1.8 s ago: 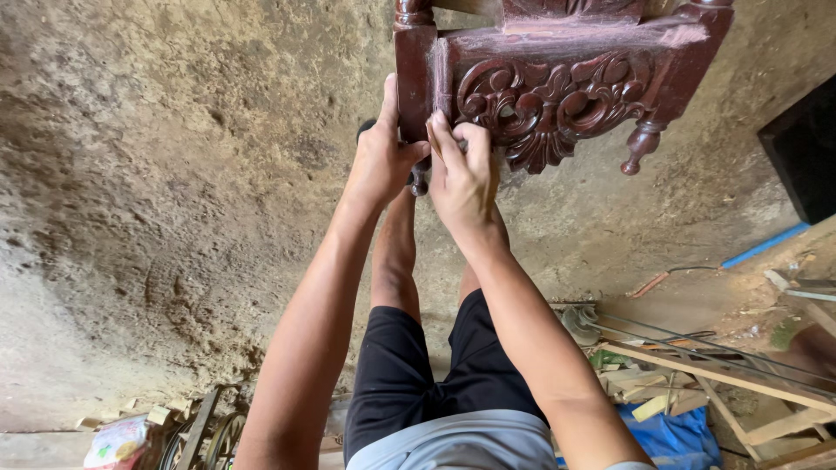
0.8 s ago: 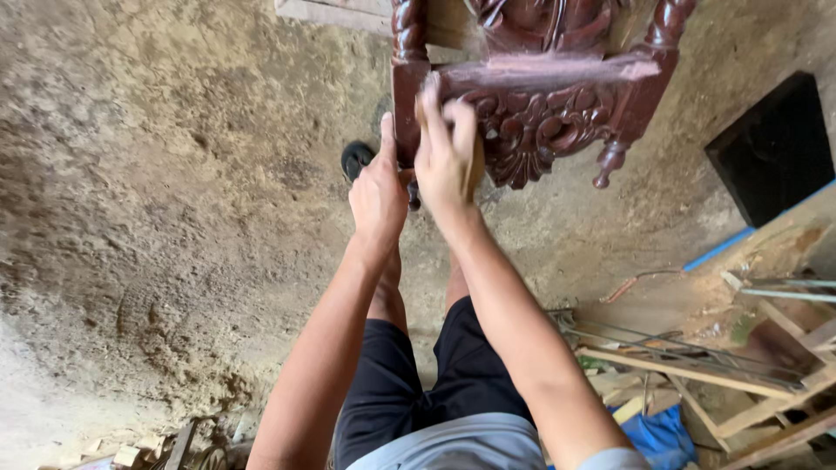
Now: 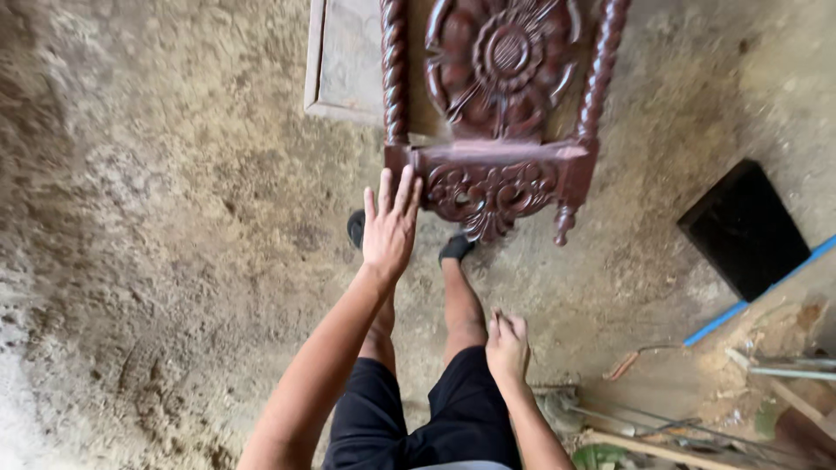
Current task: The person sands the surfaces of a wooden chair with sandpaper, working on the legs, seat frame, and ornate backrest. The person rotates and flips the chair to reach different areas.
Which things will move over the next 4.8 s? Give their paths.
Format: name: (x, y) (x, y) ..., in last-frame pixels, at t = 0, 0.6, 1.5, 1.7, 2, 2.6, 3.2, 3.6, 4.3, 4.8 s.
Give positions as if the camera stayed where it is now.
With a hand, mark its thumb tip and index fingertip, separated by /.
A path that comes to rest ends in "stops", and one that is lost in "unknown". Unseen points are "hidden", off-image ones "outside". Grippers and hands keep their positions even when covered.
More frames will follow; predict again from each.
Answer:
folded reddish sandpaper: (499, 320) (636, 379) hidden hidden hidden outside outside outside hidden hidden
left hand: (406, 217)/(417, 177) (428, 168)/(429, 136) (559, 276)/(539, 256) (594, 234)/(575, 221) (698, 132)/(677, 97) (598, 90)/(554, 96) outside outside outside outside
right hand: (492, 320)/(496, 308) (616, 334)/(616, 345) outside/(824, 324) outside outside outside outside outside unknown

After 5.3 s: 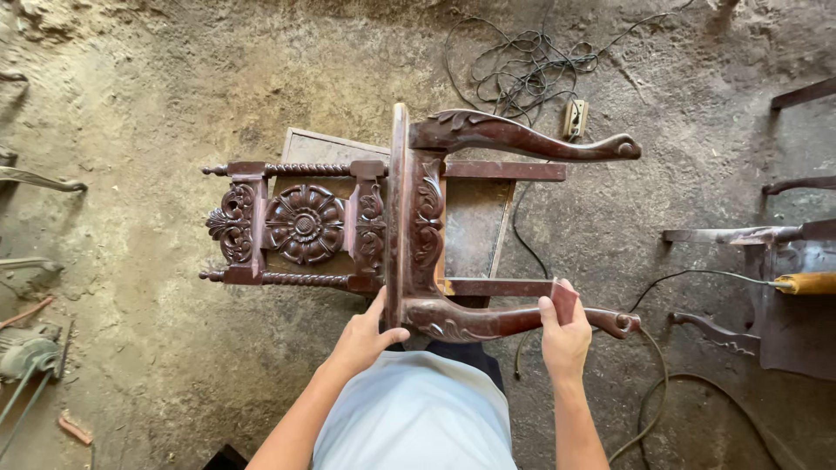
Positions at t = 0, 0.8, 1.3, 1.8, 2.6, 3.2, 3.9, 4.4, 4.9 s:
carved dark red wooden chair with yellow seat: (398, 222) (406, 227) (412, 236) (413, 238) (411, 227) (390, 226) (409, 211) (387, 233) (407, 226)
folded reddish sandpaper: (563, 302) (466, 233) (464, 236) (468, 246) (462, 251) (471, 339) hidden hidden (440, 447)
left hand: (405, 333)/(382, 282) (329, 283)/(327, 265) (371, 291)/(375, 262) (352, 275)/(358, 245) (350, 202)/(353, 199) (313, 217)/(321, 209) unknown
right hand: (549, 299)/(562, 282) (453, 226)/(473, 221) (452, 226)/(474, 225) (456, 234)/(469, 238) (448, 242)/(464, 245) (449, 331)/(468, 325) (445, 345)/(450, 336) (418, 349)/(433, 338) (424, 434)/(439, 434)

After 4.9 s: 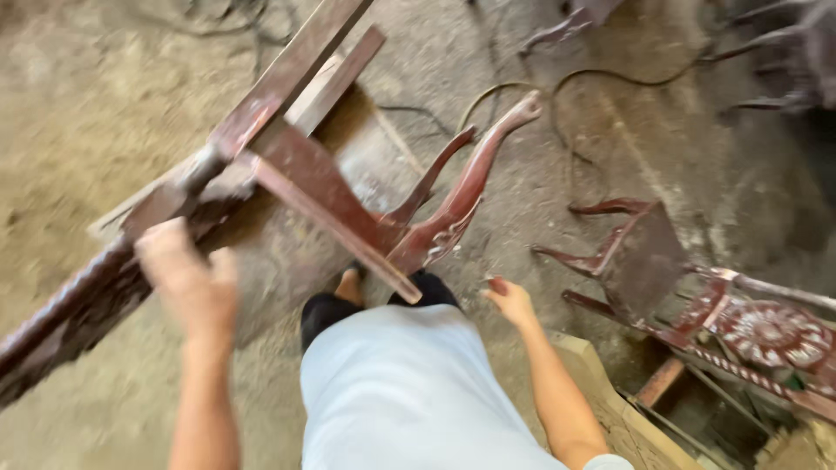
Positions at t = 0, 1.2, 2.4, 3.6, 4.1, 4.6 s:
carved dark red wooden chair with yellow seat: (307, 189) (307, 189) (338, 171) (411, 209) stops
folded reddish sandpaper: (495, 285) (507, 257) (443, 226) (456, 235) (448, 228) (442, 216)
left hand: (225, 254)/(184, 225) (469, 277)/(461, 259) (409, 159)/(401, 159) (406, 154)/(400, 157) (410, 151)/(401, 157) (411, 150)/(401, 157)
right hand: (480, 290)/(486, 278) (503, 262)/(500, 252) (436, 228)/(445, 226) (450, 233)/(456, 229) (437, 227)/(448, 228) (437, 221)/(447, 223)

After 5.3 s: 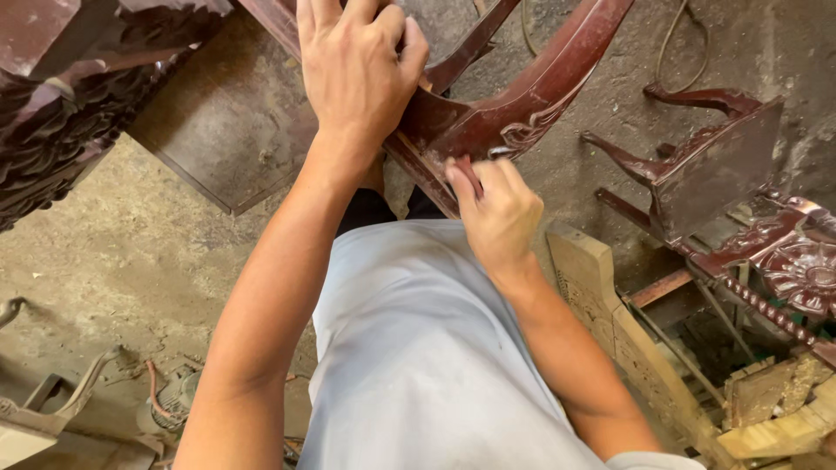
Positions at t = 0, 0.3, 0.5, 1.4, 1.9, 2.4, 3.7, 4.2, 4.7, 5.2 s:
carved dark red wooden chair with yellow seat: (411, 111) (415, 105) (411, 102) (406, 110) (411, 103) (411, 101) (408, 86) (406, 81) (407, 65) (404, 56)
folded reddish sandpaper: (466, 175) (463, 160) (469, 177) (435, 147) (473, 177) (430, 141) (458, 163) (466, 149) (439, 130) (410, 101)
left hand: (405, 19)/(390, 29) (403, 14)/(390, 22) (403, 14)/(391, 19) (397, 24)/(388, 29) (394, 19)/(389, 14) (394, 13)/(384, 15) outside outside outside outside
right hand: (445, 159)/(460, 166) (442, 152)/(458, 159) (455, 169)/(469, 172) (429, 153)/(448, 162) (456, 167)/(469, 170) (426, 144)/(442, 153) (452, 161)/(467, 170) (461, 153)/(468, 145) (444, 142)/(447, 130) (425, 124)/(429, 114)

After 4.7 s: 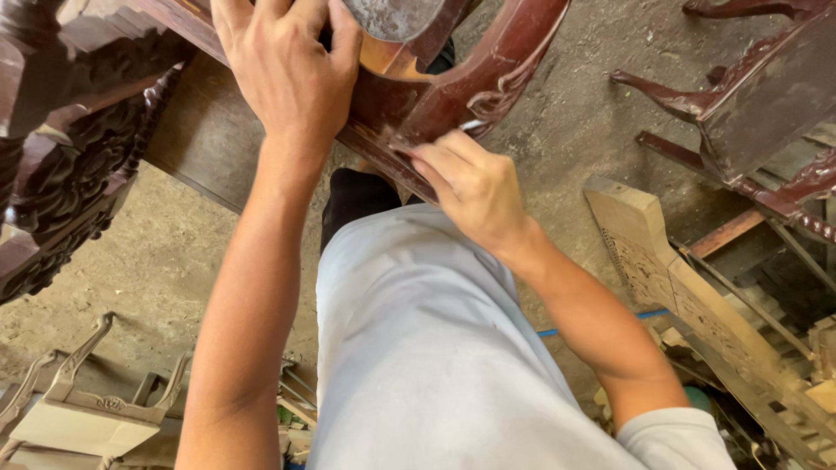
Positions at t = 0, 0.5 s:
folded reddish sandpaper: (409, 153) (378, 127)
right hand: (416, 163)/(417, 152) (396, 147)/(398, 138)

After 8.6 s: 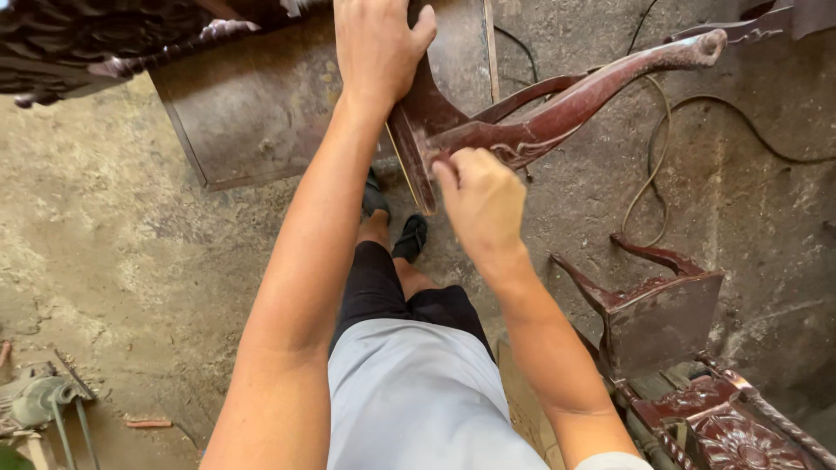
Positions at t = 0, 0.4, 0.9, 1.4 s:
folded reddish sandpaper: (440, 161) (436, 168) (424, 132) (526, 69)
right hand: (441, 165)/(457, 170) (429, 155)/(442, 157) (421, 136)/(437, 138) (518, 57)/(521, 61)

